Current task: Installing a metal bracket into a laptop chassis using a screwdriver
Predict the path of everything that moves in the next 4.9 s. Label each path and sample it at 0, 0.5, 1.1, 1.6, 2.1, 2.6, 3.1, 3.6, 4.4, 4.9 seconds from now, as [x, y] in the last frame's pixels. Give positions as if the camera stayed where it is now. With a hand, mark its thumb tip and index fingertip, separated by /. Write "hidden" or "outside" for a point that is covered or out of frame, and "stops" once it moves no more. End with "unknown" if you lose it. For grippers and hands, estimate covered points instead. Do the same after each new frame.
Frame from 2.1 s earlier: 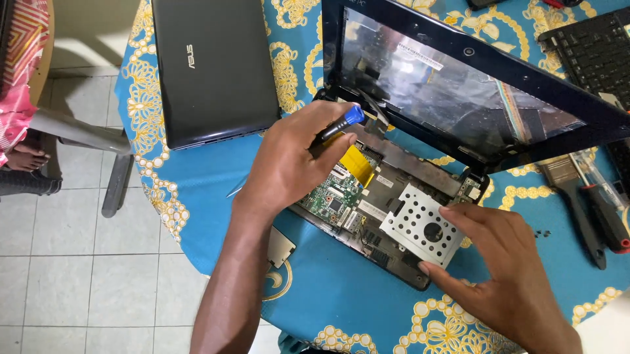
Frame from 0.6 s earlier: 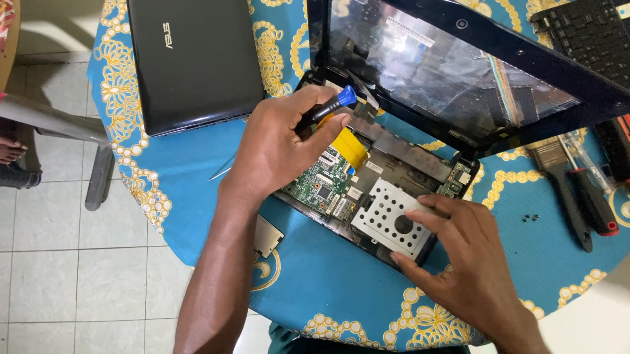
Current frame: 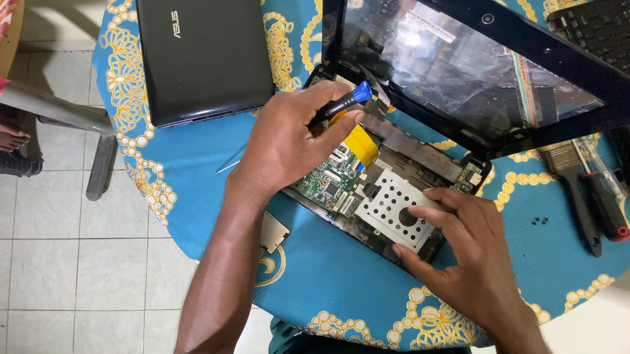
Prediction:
perforated metal bracket: [399, 210] [383, 213] [379, 211] [396, 205] [395, 200] [403, 192] [400, 188] stops
left hand: [358, 118]/[356, 92] [357, 117]/[357, 94] [357, 118]/[357, 95] [358, 119]/[358, 93] [358, 119]/[354, 88] [347, 104]/[348, 91] [345, 102]/[347, 94] [346, 104]/[348, 92] [348, 105]/[349, 90] [352, 108]/[354, 94]
right hand: [399, 248]/[413, 210] [383, 255]/[395, 212] [379, 252]/[394, 205] [393, 243]/[408, 204] [394, 236]/[408, 202] [402, 224]/[416, 186] [399, 220]/[412, 185] [397, 219]/[405, 182] stops

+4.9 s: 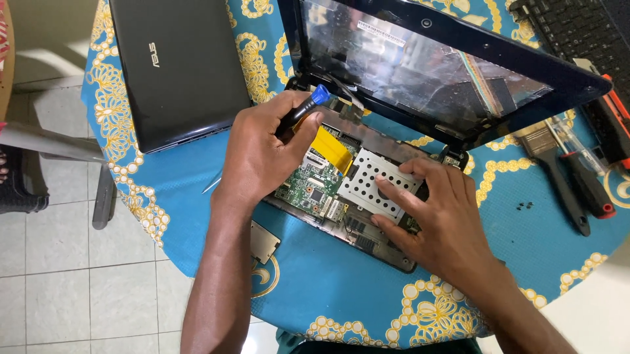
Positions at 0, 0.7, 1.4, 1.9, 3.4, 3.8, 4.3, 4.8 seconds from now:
perforated metal bracket: [379, 186] [378, 187] [378, 187] [380, 188] [399, 174] [382, 228] [438, 213] [402, 200]
right hand: [377, 217]/[380, 182] [377, 221]/[390, 171] [379, 226]/[395, 174] [395, 226]/[417, 176] [431, 188]/[423, 174] [414, 204]/[393, 190] [461, 275]/[412, 194] [388, 236]/[419, 170]

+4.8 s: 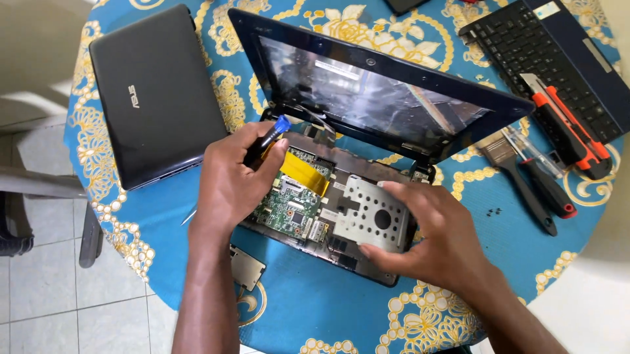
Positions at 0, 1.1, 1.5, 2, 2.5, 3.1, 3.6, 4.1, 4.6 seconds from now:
perforated metal bracket: [374, 215] [347, 210] [352, 201] [347, 194] [337, 175] [327, 161] [318, 164] stops
blue-capped screwdriver: [260, 147] [287, 189] [286, 185] [283, 181] [274, 170] [267, 161] stops
orange and black utility knife: [567, 126] [567, 126] [568, 124] [523, 129] stops
laptop keyboard panel: [553, 67] [553, 67] [553, 67] [553, 67] [558, 68] [613, 27] outside outside outside
yellow ribbon cable: [303, 174] [329, 188] [330, 190] [327, 191] [311, 187] [307, 184] [300, 186] stops
left hand: [281, 145]/[283, 134] [311, 212]/[316, 170] [317, 208]/[323, 171] [311, 203]/[316, 165] [310, 186]/[305, 158] [298, 178]/[295, 152] [288, 178]/[283, 141] stops
right hand: [365, 251]/[386, 186] [495, 248]/[479, 221] [565, 149]/[585, 124] [523, 152]/[531, 128] [523, 119]/[557, 80] outside outside outside outside

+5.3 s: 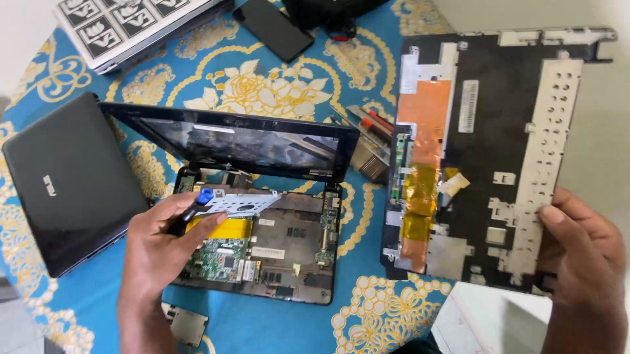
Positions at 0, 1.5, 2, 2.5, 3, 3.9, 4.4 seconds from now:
perforated metal bracket: [240, 204] [213, 197] [231, 214] [238, 216] [258, 257] [474, 264] [448, 263]
blue-capped screwdriver: [185, 215] [164, 219] [169, 229] [179, 223] [184, 257] [307, 304] [344, 317]
laptop keyboard panel: [492, 157] [415, 257] [424, 267] [423, 256] stops
yellow ribbon cable: [226, 228] [205, 233] [227, 238] [232, 241] [284, 234] stops
left hand: [217, 223]/[204, 200] [198, 216]/[173, 205] [212, 232]/[193, 231] [212, 234]/[196, 232] [229, 271]/[221, 255] [347, 327]/[353, 307] [371, 330]/[379, 305]
right hand: [549, 210]/[523, 194] [434, 310]/[428, 300] [445, 307]/[439, 311] [446, 296]/[452, 310] [437, 326]/[422, 311] [513, 276]/[513, 259] [485, 262]/[470, 243]

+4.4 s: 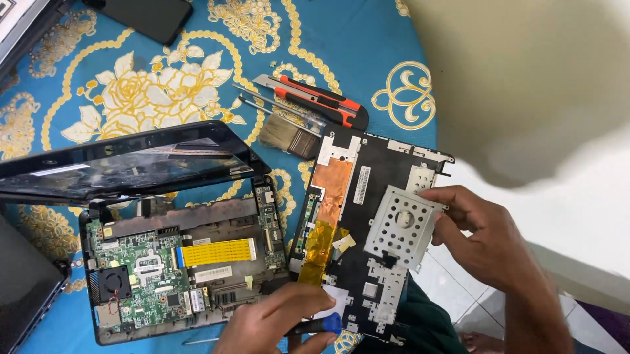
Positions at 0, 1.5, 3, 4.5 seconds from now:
perforated metal bracket: [402, 227] [381, 238] [377, 244] [365, 232]
blue-capped screwdriver: [298, 327] [342, 317] [349, 320] [349, 312]
left hand: [329, 332]/[334, 300] [361, 329]/[362, 271] [358, 328]/[366, 262] [366, 323]/[361, 252]
right hand: [437, 216]/[420, 198] [400, 223]/[407, 210] [401, 233]/[404, 216] [406, 213]/[400, 202]

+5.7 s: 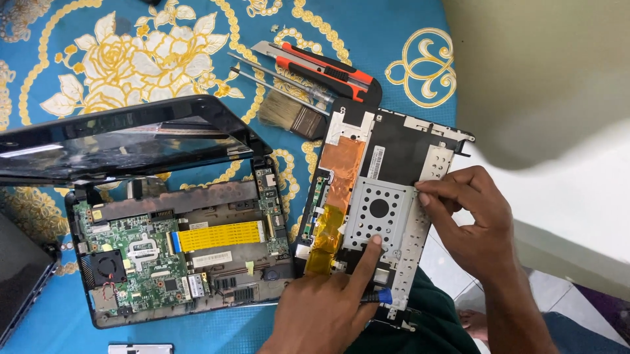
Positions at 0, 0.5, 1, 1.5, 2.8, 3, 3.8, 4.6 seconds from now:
perforated metal bracket: [378, 216] [378, 216] [377, 216] [379, 217] [407, 231] [398, 234] [336, 213] [264, 237]
blue-capped screwdriver: [360, 297] [360, 298] [355, 294] [354, 296] [362, 302] [362, 300] outside [136, 280]
yellow ribbon cable: [219, 236] [219, 236] [219, 236] [219, 236] [219, 236] [219, 236] [219, 236] [149, 239]
left hand: [375, 307]/[376, 239] [377, 307]/[376, 235] [375, 305]/[372, 234] [376, 304]/[371, 234] [382, 313]/[374, 243] [382, 312]/[371, 253] outside/[295, 319] [165, 272]/[136, 221]
right hand: [425, 198]/[422, 185] [413, 201]/[418, 181] [415, 201]/[420, 185] [420, 202]/[424, 189] [453, 225]/[437, 208] [441, 215]/[420, 202] [362, 254]/[362, 137] [293, 244]/[283, 209]

